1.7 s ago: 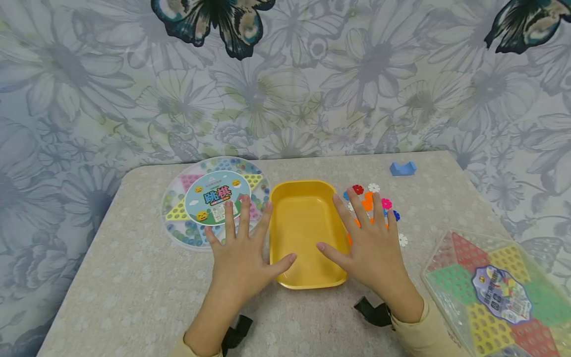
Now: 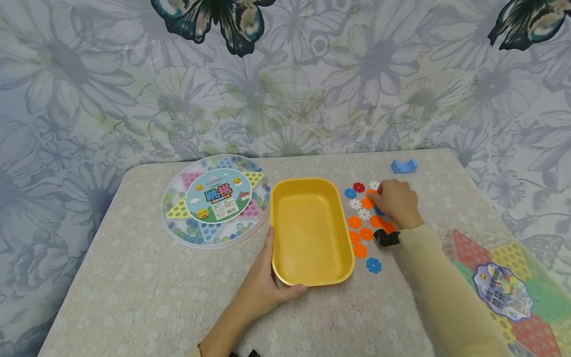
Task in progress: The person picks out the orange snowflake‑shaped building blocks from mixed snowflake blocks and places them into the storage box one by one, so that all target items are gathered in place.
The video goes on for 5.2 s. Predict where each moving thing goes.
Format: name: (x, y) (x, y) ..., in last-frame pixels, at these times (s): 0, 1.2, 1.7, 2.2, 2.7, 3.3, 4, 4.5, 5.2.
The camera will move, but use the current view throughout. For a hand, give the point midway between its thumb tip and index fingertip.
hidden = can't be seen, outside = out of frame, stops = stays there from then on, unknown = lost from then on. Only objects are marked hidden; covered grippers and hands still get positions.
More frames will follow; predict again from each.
orange snowflake block: (370, 195) (372, 194) (374, 193) (353, 181) (313, 175) (288, 193) (287, 205) stops
right hand: (367, 198) (361, 195) (363, 196) (343, 184) (303, 180) (278, 197) (280, 211) (283, 209) (317, 184)

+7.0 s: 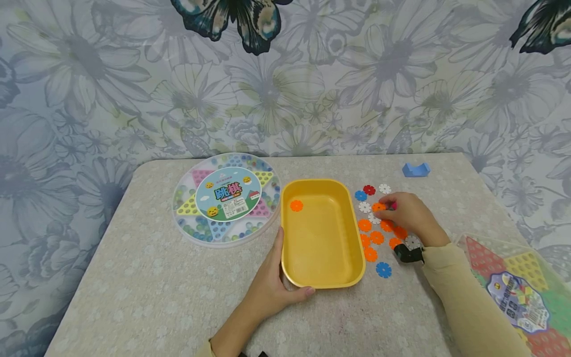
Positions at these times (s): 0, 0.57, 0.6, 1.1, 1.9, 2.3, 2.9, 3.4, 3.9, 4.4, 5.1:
orange snowflake block: (379, 207) (359, 191) (355, 191) (309, 200) (296, 220) stops
right hand: (369, 209) (348, 194) (345, 194) (300, 203) (287, 224) (289, 227) (297, 211) (356, 209) (374, 224) stops

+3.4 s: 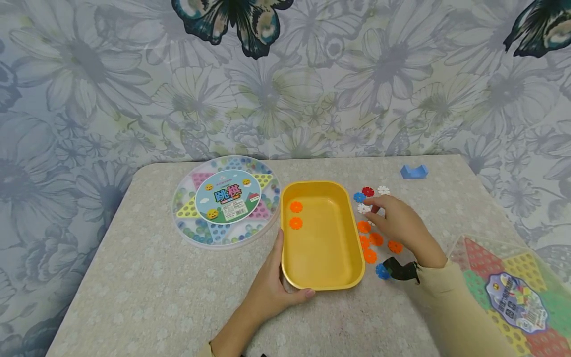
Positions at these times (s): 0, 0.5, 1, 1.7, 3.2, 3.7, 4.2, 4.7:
orange snowflake block: (386, 226) (386, 226) (387, 226) (388, 226) (312, 226) (299, 237) (296, 237) (296, 233)
right hand: (355, 211) (373, 225) (376, 228) (375, 228) (302, 231) (291, 240) stops

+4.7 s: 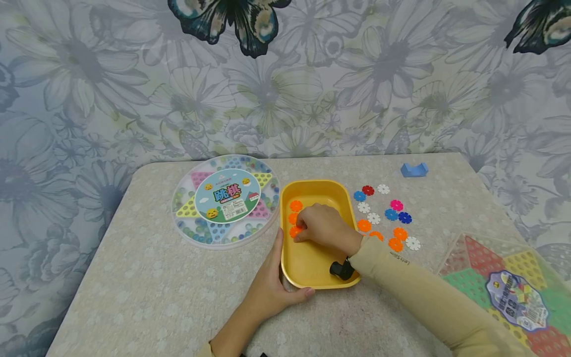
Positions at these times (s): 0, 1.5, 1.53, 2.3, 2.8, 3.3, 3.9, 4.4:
orange snowflake block: hidden (362, 224) (362, 224) (365, 226) (366, 213) (328, 232) (302, 245) (298, 246)
right hand: (292, 238) (353, 224) (353, 224) (355, 228) (356, 218) (319, 236) (293, 248) (289, 247)

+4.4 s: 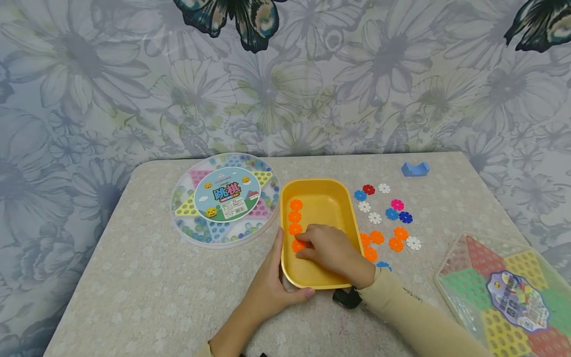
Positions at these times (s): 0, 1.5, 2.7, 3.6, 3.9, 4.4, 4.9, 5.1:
orange snowflake block: (365, 240) (366, 241) (365, 223) (309, 259) (302, 265) (299, 270) stops
right hand: (289, 247) (354, 243) (355, 226) (299, 264) (293, 269) (290, 267) (346, 223) (364, 226)

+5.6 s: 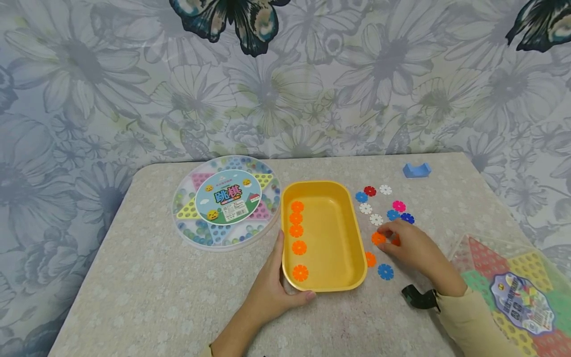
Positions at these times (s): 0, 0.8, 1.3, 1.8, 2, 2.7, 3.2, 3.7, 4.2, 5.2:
orange snowflake block: (378, 239) (377, 239) (366, 203) (336, 197) (329, 199) (319, 206) stops
right hand: (370, 240) (368, 241) (358, 207) (328, 201) (321, 202) (312, 211) (313, 212) (329, 187) (383, 220) (384, 236)

